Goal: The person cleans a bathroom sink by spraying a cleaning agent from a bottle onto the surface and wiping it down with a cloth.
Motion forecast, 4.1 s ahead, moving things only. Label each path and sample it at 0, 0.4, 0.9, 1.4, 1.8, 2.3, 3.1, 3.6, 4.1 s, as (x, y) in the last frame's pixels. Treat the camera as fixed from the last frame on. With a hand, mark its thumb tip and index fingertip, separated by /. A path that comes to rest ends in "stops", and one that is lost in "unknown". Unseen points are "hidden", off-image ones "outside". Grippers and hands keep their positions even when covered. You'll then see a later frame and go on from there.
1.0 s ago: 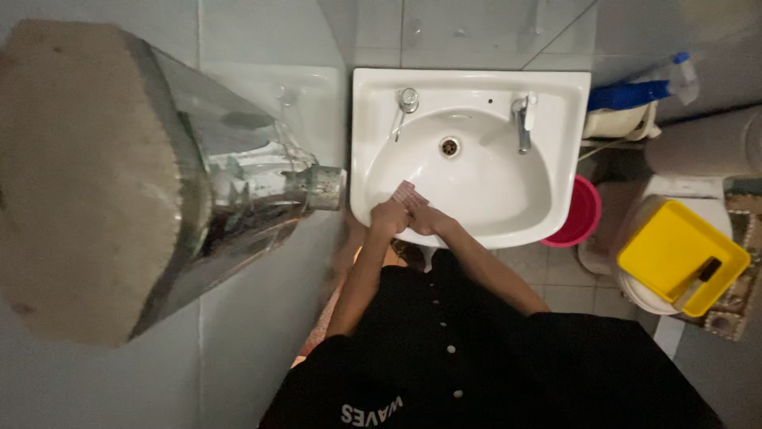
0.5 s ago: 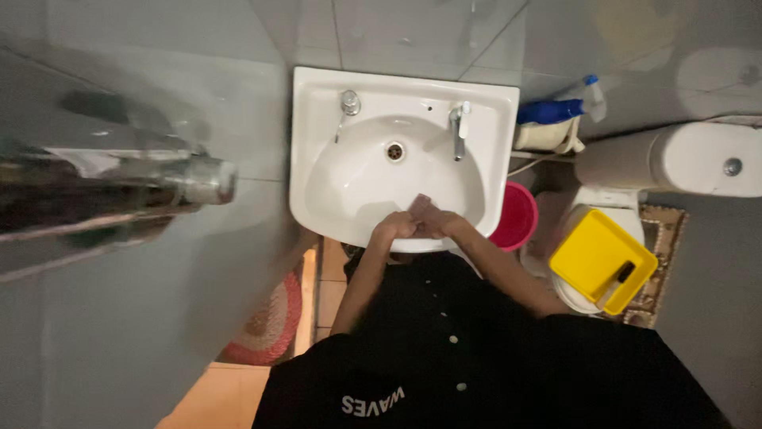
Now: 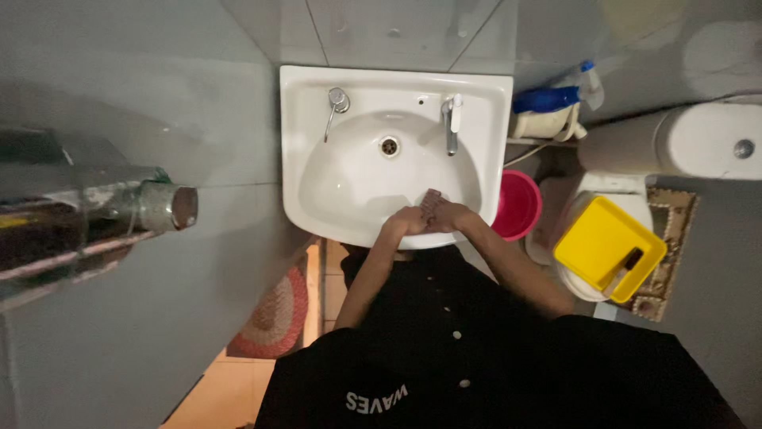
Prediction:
small pink cloth: (432, 201) (379, 201) (345, 191) (387, 196) (419, 192) (358, 199) (372, 198) (414, 197) (366, 204)
left hand: (428, 223)/(421, 224) (374, 222)/(369, 221) (356, 217)/(354, 200) (396, 221)/(393, 217) (414, 223)/(411, 221) (367, 225)/(359, 198) (381, 225)/(369, 211) (415, 221)/(406, 218) (360, 222)/(355, 222)
right hand: (427, 233)/(428, 221) (369, 229)/(371, 201) (344, 221)/(344, 211) (388, 230)/(385, 199) (416, 226)/(414, 202) (355, 224)/(353, 207) (373, 221)/(371, 203) (411, 220)/(407, 196) (360, 226)/(359, 205)

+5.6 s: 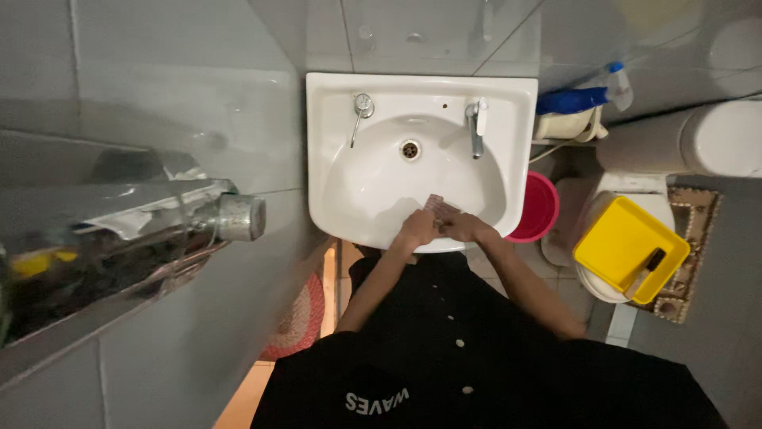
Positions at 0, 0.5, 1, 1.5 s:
small pink cloth: (436, 206) (382, 199) (399, 205) (435, 215)
left hand: (440, 231)/(430, 228) (377, 218)/(374, 217) (401, 233)/(395, 225) (428, 234)/(427, 233)
right hand: (439, 233)/(436, 221) (377, 224)/(376, 209) (395, 233)/(397, 222) (430, 234)/(428, 214)

